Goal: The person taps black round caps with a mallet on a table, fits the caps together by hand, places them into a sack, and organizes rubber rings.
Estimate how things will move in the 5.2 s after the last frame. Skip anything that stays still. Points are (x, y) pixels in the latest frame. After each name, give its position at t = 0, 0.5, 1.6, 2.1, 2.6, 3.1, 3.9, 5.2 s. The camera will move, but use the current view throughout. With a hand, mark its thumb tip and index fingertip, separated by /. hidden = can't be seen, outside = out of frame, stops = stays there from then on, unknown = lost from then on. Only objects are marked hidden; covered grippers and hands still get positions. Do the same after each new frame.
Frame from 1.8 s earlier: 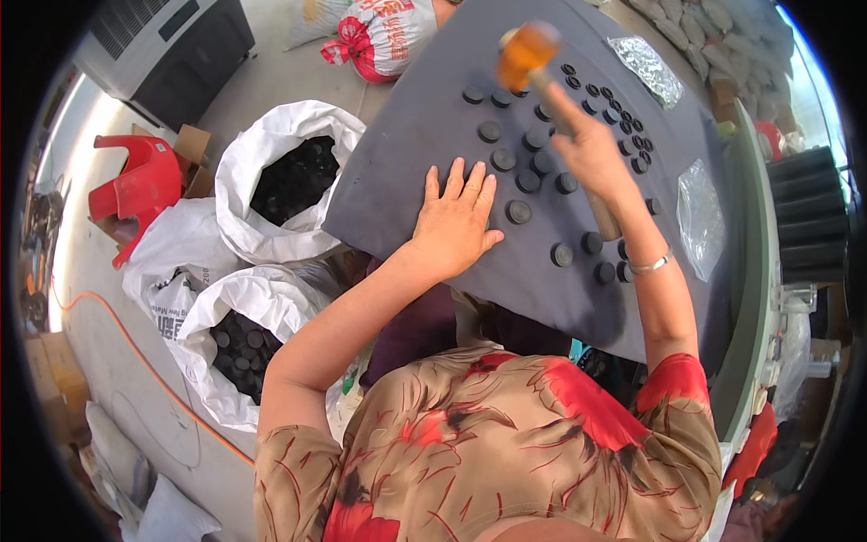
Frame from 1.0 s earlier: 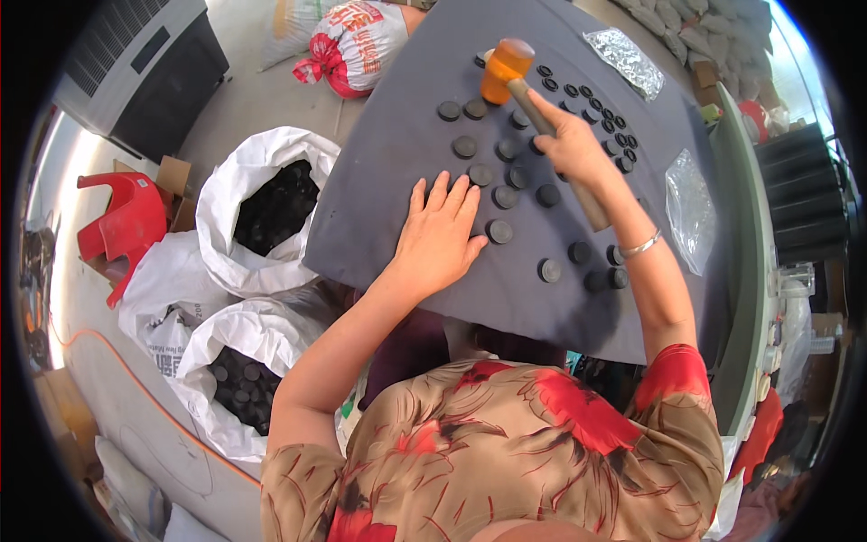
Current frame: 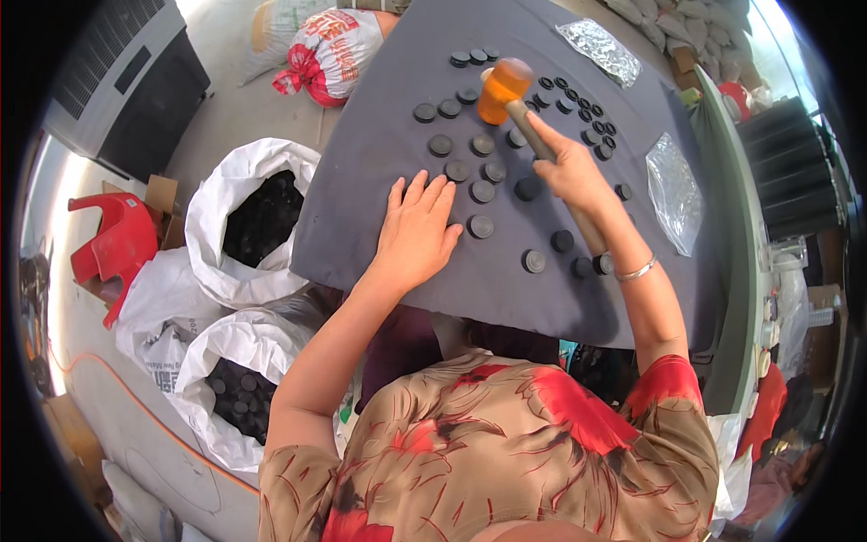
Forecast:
orange-headed mallet with wooden handle: (518, 112) (569, 96) (574, 111) (566, 113) (551, 83) (534, 72) (502, 29) (523, 45)
right hand: (544, 161)/(530, 108) (584, 163)/(582, 104) (588, 160)/(589, 106) (583, 167)/(576, 115) (562, 124)/(560, 77) (555, 116)/(546, 74) (516, 75)/(506, 35) (534, 76)/(526, 40)

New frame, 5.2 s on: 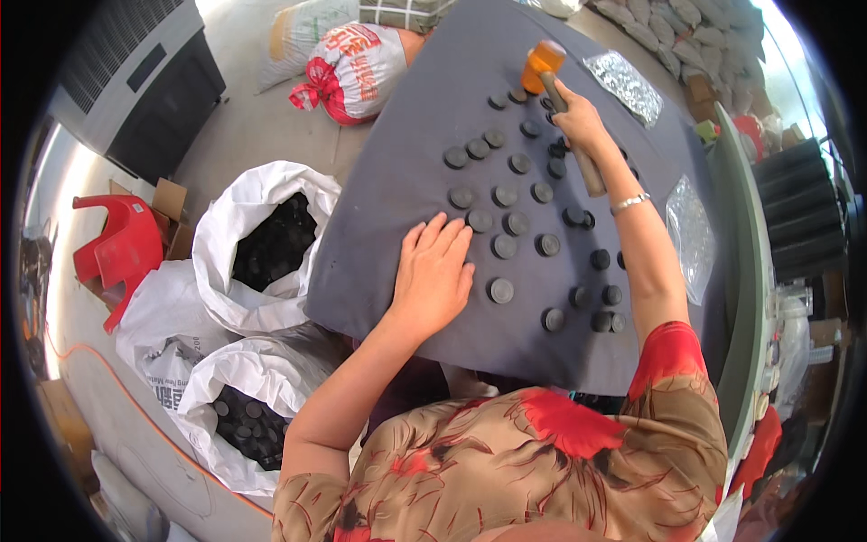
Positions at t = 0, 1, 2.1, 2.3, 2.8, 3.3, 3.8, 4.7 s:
orange-headed mallet with wooden handle: (549, 83) (616, 96) (634, 120) (608, 138) (634, 129) (582, 163) (640, 178) (671, 183)
right hand: (559, 116)/(552, 77) (621, 151)/(626, 103) (631, 170)/(639, 127) (616, 180)/(616, 138) (629, 173)/(638, 129) (600, 210)/(599, 159) (639, 217)/(646, 177) (663, 231)/(678, 187)

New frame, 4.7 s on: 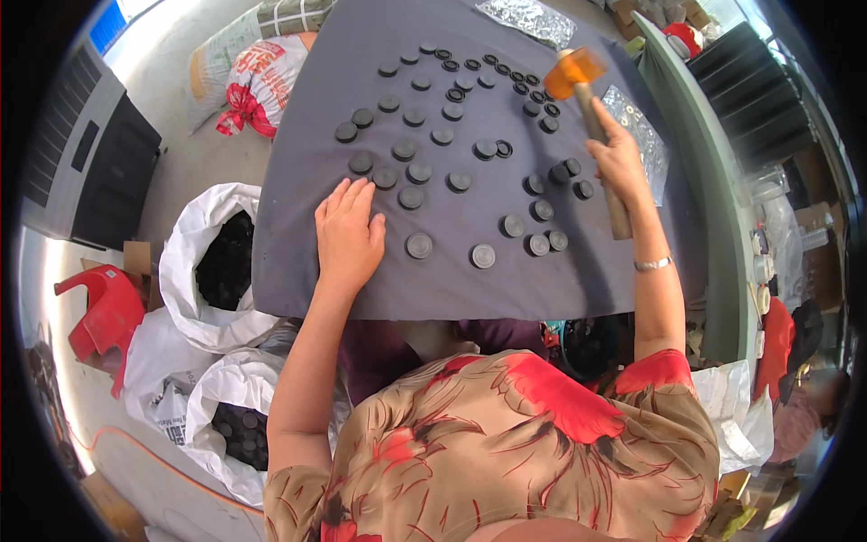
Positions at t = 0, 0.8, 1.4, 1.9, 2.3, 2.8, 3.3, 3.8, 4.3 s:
orange-headed mallet with wooden handle: (584, 95) (592, 114) (523, 142) (542, 123) (605, 122) (582, 183) (559, 175) (555, 166) (571, 170)
right hand: (589, 144)/(593, 98) (597, 161)/(601, 113) (548, 193)/(535, 139) (556, 194)/(549, 137) (593, 193)/(606, 140) (587, 213)/(594, 165) (566, 204)/(565, 161) (563, 194)/(561, 149) (575, 207)/(581, 154)

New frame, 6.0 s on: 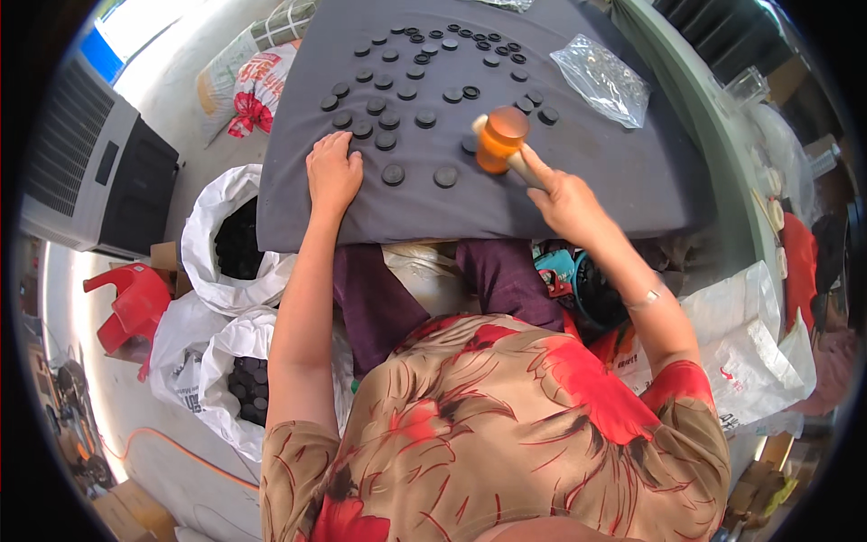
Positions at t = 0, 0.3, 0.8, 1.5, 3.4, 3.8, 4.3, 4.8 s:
orange-headed mallet with wooden handle: (518, 160) (539, 143) (520, 153) (547, 158) (544, 108) (550, 97) (519, 104) (516, 106)
right hand: (538, 182)/(531, 132) (550, 180)/(546, 127) (535, 183)/(530, 136) (555, 192)/(556, 146) (549, 142)/(550, 99) (548, 136)/(549, 92) (530, 121)/(531, 85) (527, 125)/(524, 88)

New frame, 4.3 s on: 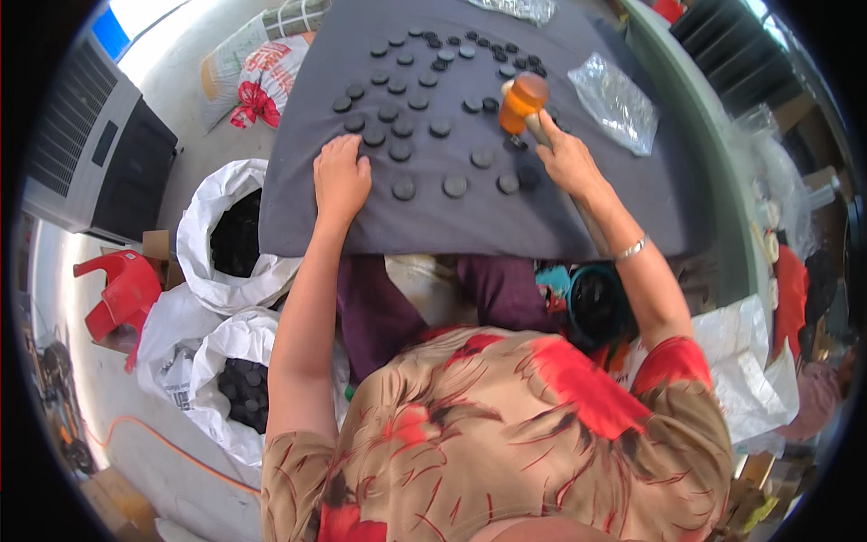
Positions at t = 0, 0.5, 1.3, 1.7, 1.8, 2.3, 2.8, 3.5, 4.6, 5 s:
orange-headed mallet with wooden handle: (534, 122) (531, 124) (585, 158) (576, 144) (588, 110) (573, 115) (558, 121) (586, 128) (554, 101) (553, 75)
right hand: (543, 141)/(547, 103) (540, 144)/(540, 106) (586, 191)/(597, 146) (579, 165)/(586, 124) (586, 143)/(595, 106) (572, 144)/(575, 107) (565, 147)/(570, 110) (587, 139)/(594, 104) (562, 118)/(565, 87) (558, 90)/(559, 58)

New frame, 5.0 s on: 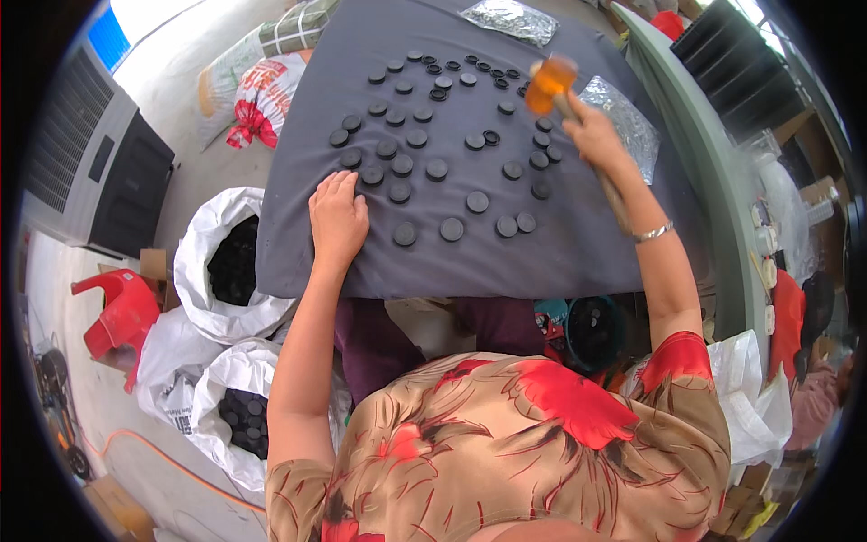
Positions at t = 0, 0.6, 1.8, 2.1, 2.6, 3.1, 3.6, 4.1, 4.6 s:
orange-headed mallet with wooden handle: (562, 104) (537, 95) (581, 123) (586, 152) (572, 151) (570, 121) (484, 151) (474, 158) (460, 115)
right hand: (567, 121)/(568, 86) (540, 105)/(540, 73) (580, 139)/(583, 109) (594, 165)/(600, 129) (578, 173)/(582, 135) (572, 153)/(575, 111) (500, 178)/(494, 128) (489, 182)/(479, 134) (468, 166)/(455, 114)

